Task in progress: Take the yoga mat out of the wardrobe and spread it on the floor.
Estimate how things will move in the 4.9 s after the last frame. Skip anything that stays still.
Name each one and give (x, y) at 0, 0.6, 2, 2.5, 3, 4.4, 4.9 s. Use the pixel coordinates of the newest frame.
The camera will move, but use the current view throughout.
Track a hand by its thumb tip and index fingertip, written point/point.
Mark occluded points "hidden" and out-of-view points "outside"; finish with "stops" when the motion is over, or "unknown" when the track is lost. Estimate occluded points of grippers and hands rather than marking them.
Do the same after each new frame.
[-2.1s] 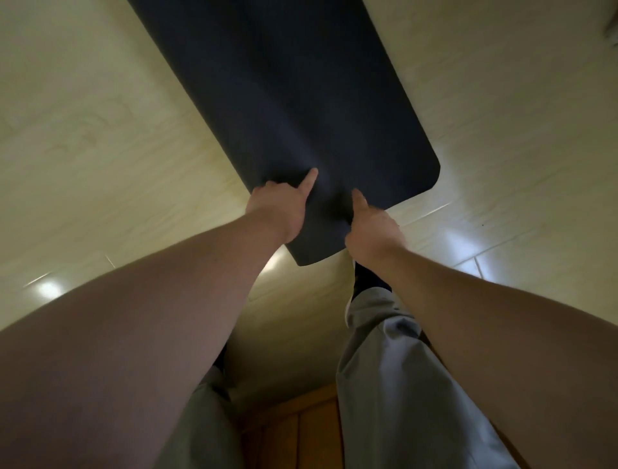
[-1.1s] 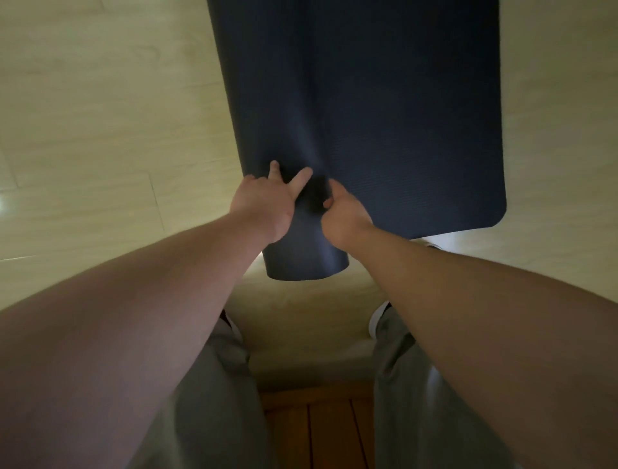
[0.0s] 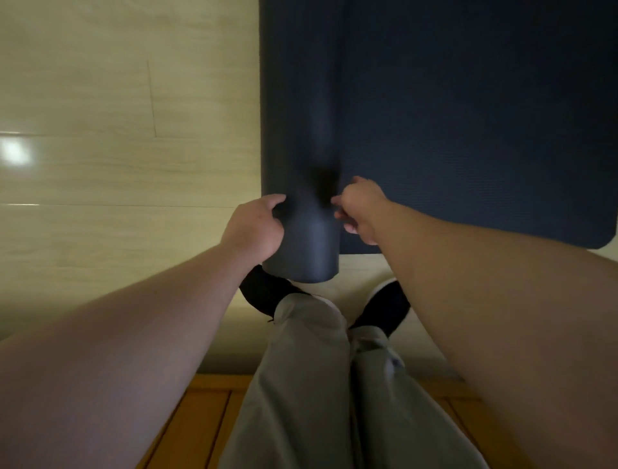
dark yoga mat: (435, 116) (401, 128) (249, 89) (194, 91) (135, 87) (99, 92) (138, 112)
left hand: (270, 213)/(281, 189) (206, 219)/(214, 203) (16, 225)/(27, 204) outside outside outside outside
right hand: (339, 200)/(340, 187) (269, 210)/(266, 206) (66, 212)/(64, 204) outside outside (20, 247)/outside (69, 247)/(75, 248)

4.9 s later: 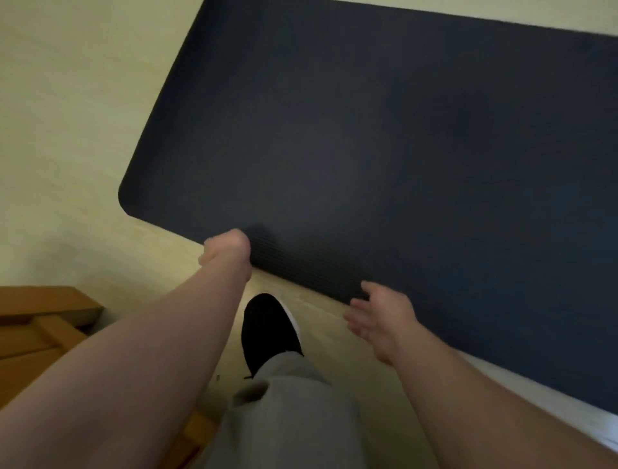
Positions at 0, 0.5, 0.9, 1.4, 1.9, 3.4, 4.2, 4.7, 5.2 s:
dark yoga mat: (415, 174) (436, 166) (471, 153) (567, 175) (567, 175) hidden outside outside outside
left hand: (248, 239)/(238, 244) (261, 222)/(260, 220) (297, 198)/(297, 197) (359, 167)/(361, 167) unknown
right hand: (359, 287)/(355, 290) (358, 280)/(362, 262) (363, 251)/(373, 236) (466, 270)/(459, 247) unknown

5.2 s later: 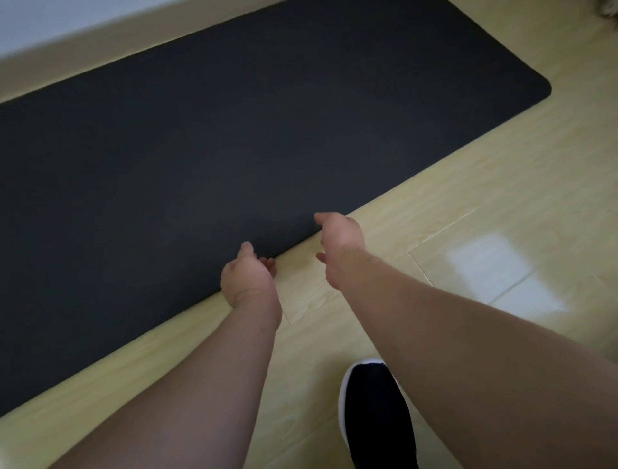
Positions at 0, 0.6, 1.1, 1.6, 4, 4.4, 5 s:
dark yoga mat: (212, 155) (77, 211) outside outside (332, 108) (364, 80) (369, 91)
left hand: (248, 245)/(258, 255) (41, 371)/(70, 374) outside outside (356, 190)/(384, 177) (406, 180)/(431, 168) (419, 182)/(436, 157)
right hand: (318, 220)/(320, 221) (161, 295)/(191, 293) outside outside (425, 141)/(419, 149) unknown

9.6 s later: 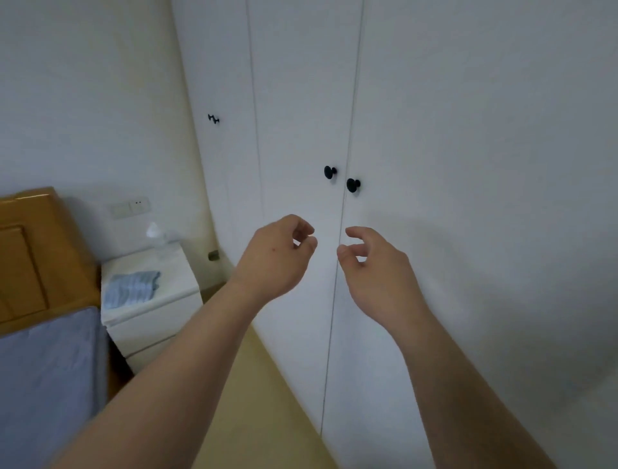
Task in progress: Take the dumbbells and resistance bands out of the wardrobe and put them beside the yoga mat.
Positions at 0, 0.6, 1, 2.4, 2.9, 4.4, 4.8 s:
white wardrobe door with black knob: (301, 179) (269, 157) (264, 159) (159, 131) (171, 126) hidden hidden
white wardrobe door with black knob: (473, 213) (473, 213) (473, 213) (473, 213) (473, 213) (377, 215) (346, 279)
left hand: (310, 232)/(309, 227) (327, 197)/(331, 162) (305, 192)/(325, 169) (115, 176)/(110, 154) (112, 172)/(105, 161) (310, 207)/(300, 219) (254, 277)/(240, 286)
right hand: (344, 243)/(346, 227) (318, 231)/(336, 221) (299, 226)/(323, 216) (92, 146)/(96, 163) (110, 158)/(122, 146) (291, 207)/(282, 212) (244, 266)/(237, 310)

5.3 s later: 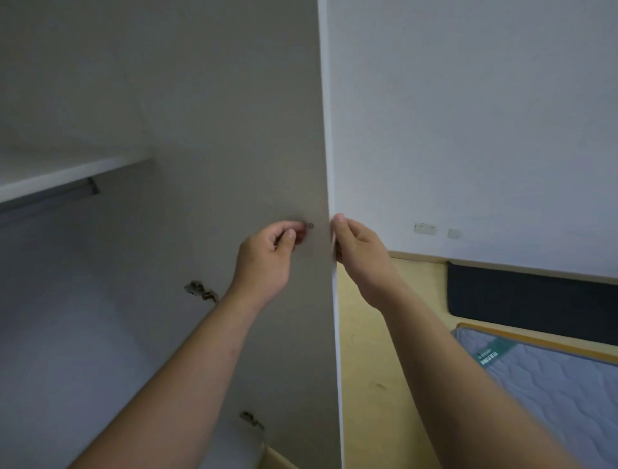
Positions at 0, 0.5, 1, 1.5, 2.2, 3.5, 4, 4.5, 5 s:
white wardrobe door with black knob: (256, 213) (267, 207) (280, 237) (280, 237) (280, 237) hidden hidden hidden hidden
left hand: (289, 232)/(305, 227) (311, 223)/(317, 203) (225, 367)/(233, 349) outside outside outside outside outside outside
right hand: (333, 213)/(321, 238) (345, 217)/(346, 231) (265, 316)/(286, 327) outside outside outside outside outside outside

